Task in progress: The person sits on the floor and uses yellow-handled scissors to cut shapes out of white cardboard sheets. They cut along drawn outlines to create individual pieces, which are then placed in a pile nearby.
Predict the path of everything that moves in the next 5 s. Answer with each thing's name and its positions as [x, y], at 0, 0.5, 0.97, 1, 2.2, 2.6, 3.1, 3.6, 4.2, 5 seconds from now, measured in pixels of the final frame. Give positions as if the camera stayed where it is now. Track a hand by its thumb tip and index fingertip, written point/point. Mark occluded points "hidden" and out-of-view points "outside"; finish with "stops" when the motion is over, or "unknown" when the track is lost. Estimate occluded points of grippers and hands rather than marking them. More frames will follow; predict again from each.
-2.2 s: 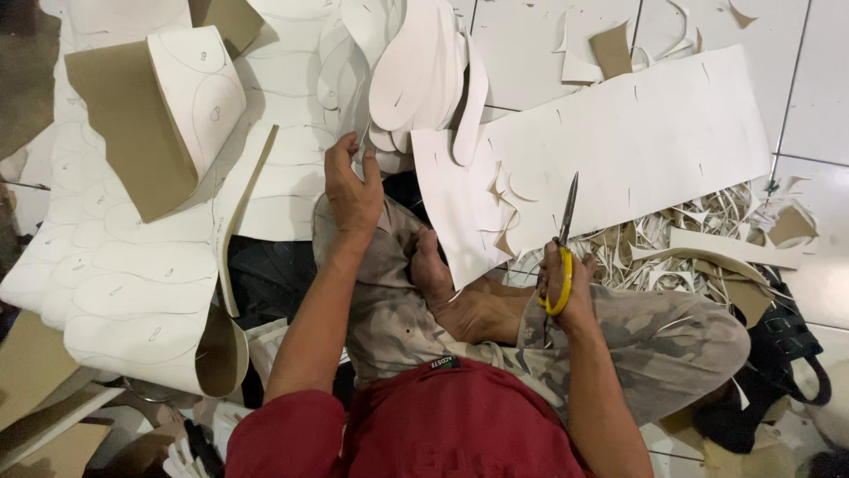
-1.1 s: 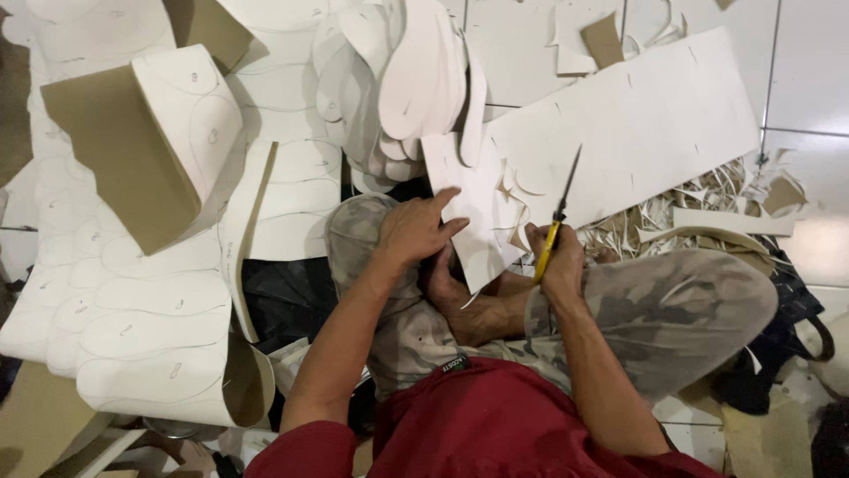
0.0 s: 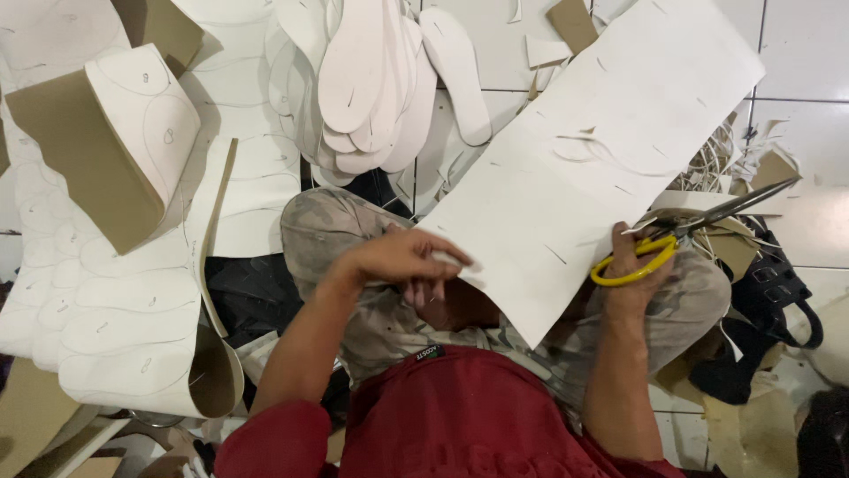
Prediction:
yellow-handled scissors: [674, 232] [660, 229] [660, 220] [660, 220] [694, 252] [535, 267] [495, 312] [503, 292] [505, 289] [509, 288]
long white cardboard sheet: [597, 157] [590, 154] [588, 152] [589, 153] [601, 151] [550, 106] [540, 113] [536, 116] [537, 125] [536, 138]
white insole cutout: [458, 73] [455, 60] [434, 44] [434, 47] [459, 53] stops
left hand: [459, 271]/[470, 266] [487, 141]/[495, 115] [456, 142]/[444, 115] [452, 143]/[440, 115] [540, 261]/[536, 234] [431, 152]/[433, 89] [432, 173]/[429, 100] [469, 201]/[460, 118] [464, 204]/[459, 126] [474, 222]/[473, 150]
right hand: [618, 224]/[632, 236] [605, 228]/[617, 237] [603, 219]/[615, 227] [602, 218]/[615, 227] [607, 231]/[607, 234] [520, 279]/[520, 279] [495, 328]/[469, 325] [506, 298]/[478, 294] [495, 301]/[488, 308] [492, 293]/[485, 297]

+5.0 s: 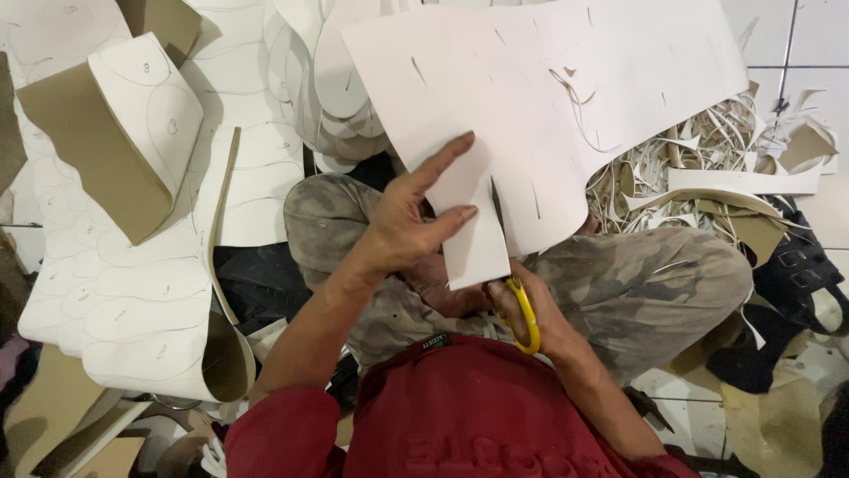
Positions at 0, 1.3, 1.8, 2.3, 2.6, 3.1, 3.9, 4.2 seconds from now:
yellow-handled scissors: [512, 276] [479, 276] [481, 262] [479, 269] [484, 266] [486, 265] [490, 252] [491, 249]
long white cardboard sheet: [544, 117] [548, 117] [541, 116] [541, 131] [534, 130] stops
left hand: [470, 209]/[467, 132] [427, 193]/[436, 133] [430, 196]/[415, 127] [414, 174]/[385, 108] [423, 201]/[401, 133] [429, 209]/[406, 138] [438, 228]/[424, 157] [427, 229]/[417, 159]
right hand: [494, 281]/[488, 285] [484, 288]/[446, 290] [466, 277]/[441, 284] [479, 280]/[473, 317] [487, 283]/[469, 319] [490, 273]/[488, 309] [498, 253]/[465, 275] [491, 258]/[490, 284]

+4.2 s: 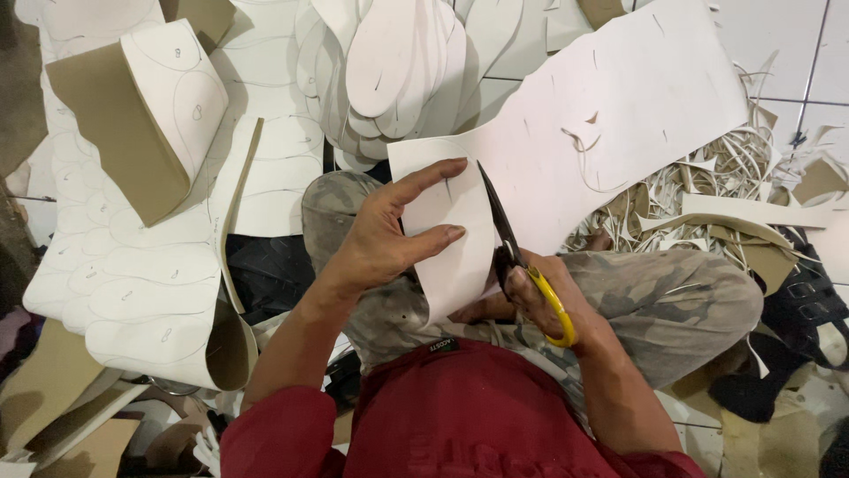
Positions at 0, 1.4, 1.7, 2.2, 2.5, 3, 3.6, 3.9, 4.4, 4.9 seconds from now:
yellow-handled scissors: [515, 258] [516, 263] [518, 260] [529, 255] [533, 259] [541, 269] [536, 270] [534, 267] [529, 270] [553, 240]
white cardboard piece with insole outline: hidden [459, 243] [453, 246] [448, 258] [439, 258] [428, 265] [423, 279] [425, 279] [426, 287] [418, 148]
left hand: [461, 231]/[458, 162] [473, 238]/[476, 191] [466, 240]/[474, 193] [474, 252]/[492, 207] [462, 257]/[486, 208] [443, 264]/[478, 219] [445, 277]/[491, 243] [446, 276]/[491, 246] [460, 276]/[489, 274] [487, 239]/[428, 171]
right hand: [515, 266]/[511, 292] [511, 269]/[504, 286] [512, 274]/[509, 286] [524, 269]/[520, 277] [527, 277]/[529, 282] [540, 284]/[548, 292] [536, 295]/[546, 291] [533, 284]/[544, 290] [531, 285]/[542, 297] [546, 254]/[516, 259]

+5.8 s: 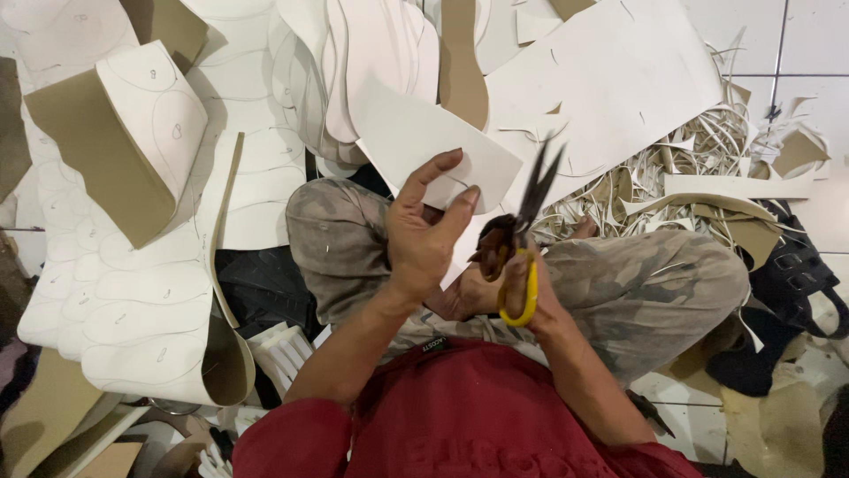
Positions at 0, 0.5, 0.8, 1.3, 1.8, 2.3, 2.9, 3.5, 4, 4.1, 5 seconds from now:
yellow-handled scissors: [519, 239] [517, 242] [519, 242] [523, 249] [519, 248] [511, 249] [517, 249] [513, 247] [515, 249] [518, 249] [535, 233]
white cardboard piece with insole outline: [435, 146] [441, 152] [448, 156] [433, 140] [422, 134] [416, 132] [414, 131] [409, 123] [418, 132] [418, 133] [449, 163]
left hand: [475, 201]/[456, 163] [501, 205]/[476, 168] [504, 211]/[482, 168] [476, 208]/[460, 158] [465, 201]/[453, 155] [465, 194]/[438, 140] [466, 200]/[435, 143] [464, 202]/[444, 150] [462, 205]/[443, 152] [461, 206]/[443, 152] [461, 212]/[457, 164]
right hand: [523, 250]/[498, 239] [502, 253]/[496, 230] [509, 255]/[490, 272] [515, 254]/[506, 266] [516, 258]/[512, 268] [504, 258]/[487, 262] [510, 257]/[498, 277] [506, 265]/[495, 262] [513, 259]/[502, 270] [514, 256]/[507, 267] [520, 249]/[505, 269]

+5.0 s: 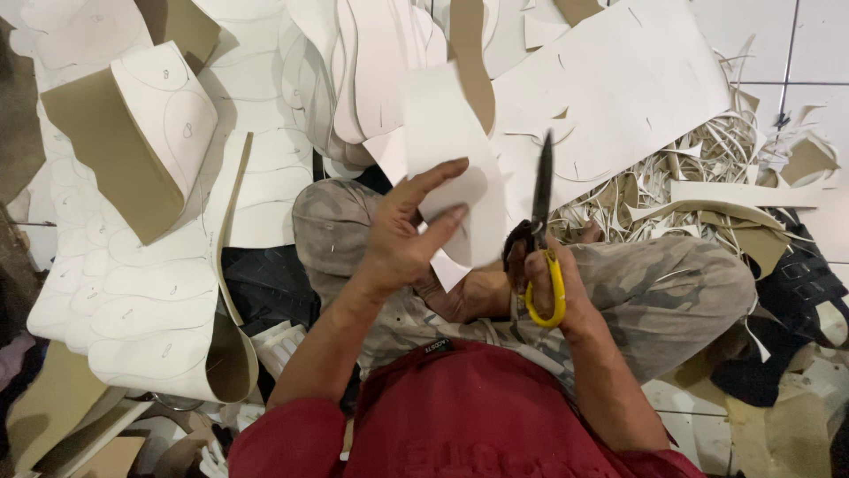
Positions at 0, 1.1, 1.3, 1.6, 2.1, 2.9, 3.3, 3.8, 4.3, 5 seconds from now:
yellow-handled scissors: [539, 234] [509, 257] [509, 258] [510, 260] [527, 273] [542, 314] [534, 283] [524, 242] [513, 200] [519, 242]
white cardboard piece with insole outline: [454, 162] [442, 153] [440, 153] [439, 150] [459, 188] [460, 205] [481, 228] [482, 225] [490, 240] [482, 243]
left hand: [465, 211]/[462, 163] [455, 204]/[440, 142] [457, 207]/[441, 143] [451, 202]/[441, 144] [464, 207]/[456, 139] [447, 186]/[445, 150] [472, 212]/[461, 153] [474, 214]/[461, 152] [482, 226]/[478, 169] [489, 225]/[486, 177]
right hand: [524, 250]/[509, 269] [494, 269]/[498, 272] [496, 271]/[500, 275] [501, 271]/[504, 279] [504, 269]/[477, 241] [505, 282]/[508, 286] [505, 278]/[506, 278] [502, 276]/[503, 272] [496, 263]/[496, 256] [507, 250]/[493, 226]

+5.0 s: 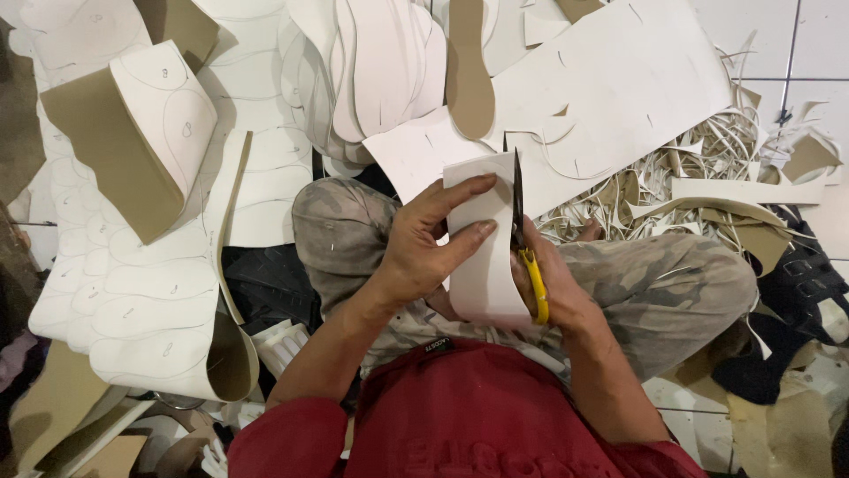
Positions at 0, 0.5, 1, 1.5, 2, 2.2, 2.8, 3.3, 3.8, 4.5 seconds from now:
yellow-handled scissors: [520, 242] [523, 241] [531, 245] [538, 252] [541, 262] [539, 260] [532, 253] [563, 222] [566, 219] [530, 236]
white cardboard piece with insole outline: [483, 242] [465, 242] [449, 248] [431, 250] [412, 255] [413, 258] [418, 262] [421, 144] [505, 208] [446, 157]
left hand: [490, 224]/[488, 175] [480, 231]/[486, 181] [466, 235]/[481, 189] [448, 239]/[478, 197] [431, 247]/[469, 211] [433, 252]/[475, 218] [440, 259]/[484, 228] [358, 134]/[334, 130] [522, 233]/[521, 194] [523, 206]/[499, 167]
right hand: [508, 249]/[495, 226] [513, 255]/[509, 259] [526, 264]/[527, 269] [533, 271]/[548, 276] [534, 281]/[555, 284] [533, 285]/[552, 283] [534, 271]/[548, 275] [553, 230]/[538, 252] [546, 232]/[535, 248] [519, 252]/[503, 244]

